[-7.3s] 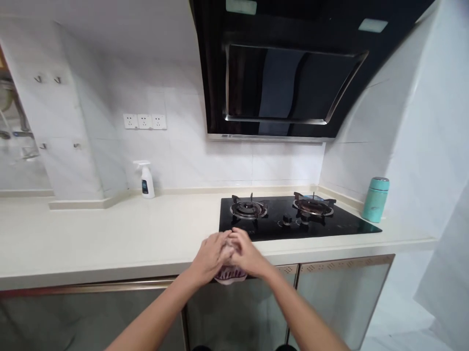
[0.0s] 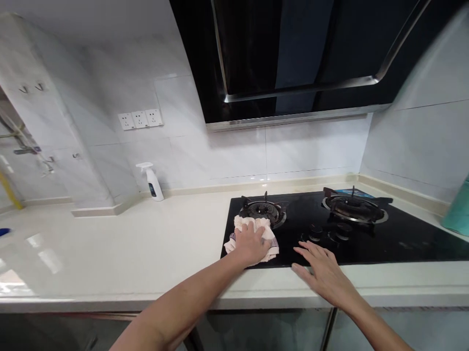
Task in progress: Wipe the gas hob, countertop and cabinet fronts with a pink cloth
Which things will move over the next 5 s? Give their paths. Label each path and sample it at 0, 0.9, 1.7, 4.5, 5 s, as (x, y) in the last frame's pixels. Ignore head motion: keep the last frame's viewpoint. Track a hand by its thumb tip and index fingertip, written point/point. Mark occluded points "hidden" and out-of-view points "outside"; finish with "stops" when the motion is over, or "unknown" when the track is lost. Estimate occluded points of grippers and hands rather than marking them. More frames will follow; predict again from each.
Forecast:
pink cloth with purple label: (254, 238) (267, 252) (296, 229) (302, 211) (286, 232)
left hand: (269, 241)/(264, 231) (212, 267)/(216, 257) (209, 275)/(215, 257) (211, 273)/(215, 257) (213, 271)/(215, 257)
right hand: (295, 264)/(294, 251) (264, 243)/(266, 242) (289, 238)/(289, 225) (299, 214)/(301, 215) (282, 234)/(287, 237)

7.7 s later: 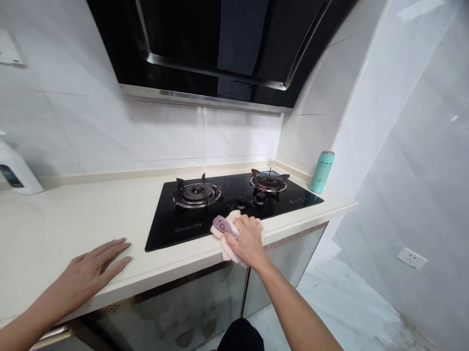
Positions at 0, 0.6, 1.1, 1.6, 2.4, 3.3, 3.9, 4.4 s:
pink cloth with purple label: (232, 235) (317, 210) (245, 231) (196, 241) (251, 230) (212, 251) (165, 261) (183, 262)
right hand: (228, 232)/(232, 228) (316, 201)/(320, 204) (236, 229)/(245, 229) (207, 223)/(203, 223) (251, 224)/(249, 216) (217, 243)/(216, 238) (165, 266)/(168, 252) (211, 268)/(214, 266)

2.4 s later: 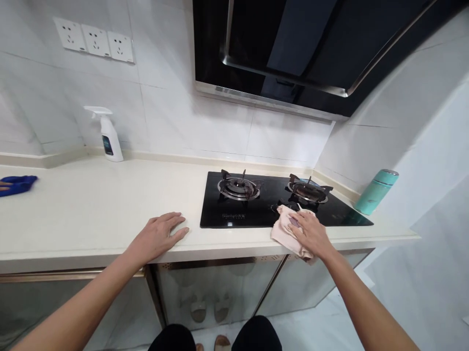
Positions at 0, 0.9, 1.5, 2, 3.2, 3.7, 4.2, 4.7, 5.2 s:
pink cloth with purple label: (291, 232) (253, 240) (216, 237) (231, 243) (104, 258) (106, 260) (264, 262) (233, 259) (127, 265)
left hand: (187, 230)/(186, 221) (181, 222)/(181, 221) (183, 222)/(183, 217) (244, 261)/(239, 227) (118, 279)/(124, 234) (127, 273)/(122, 237) (278, 298)/(266, 239) (233, 270)/(233, 238) (116, 269)/(134, 233)
right hand: (292, 226)/(289, 218) (259, 234)/(258, 230) (216, 241)/(218, 230) (257, 255)/(257, 254) unknown

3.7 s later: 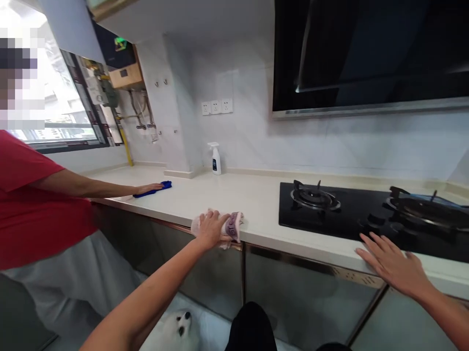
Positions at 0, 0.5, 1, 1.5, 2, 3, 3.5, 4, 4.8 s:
pink cloth with purple label: (223, 227) (349, 266) (310, 255) (233, 234) (231, 234) (310, 255) (203, 230) (211, 231) (309, 260)
left hand: (232, 239)/(229, 216) (369, 307)/(351, 245) (311, 265)/(310, 236) (228, 234)/(235, 215) (232, 232)/(238, 217) (307, 264)/(312, 237) (202, 229)/(207, 214) (208, 232)/(216, 218) (318, 260)/(321, 235)
right hand: (361, 254)/(359, 236) (364, 253)/(357, 236) (360, 250)/(353, 235) (359, 246)/(352, 232) (359, 244)/(355, 232) (365, 246)/(357, 235) (368, 250)/(360, 237) (361, 247)/(359, 235) (318, 238)/(316, 216)

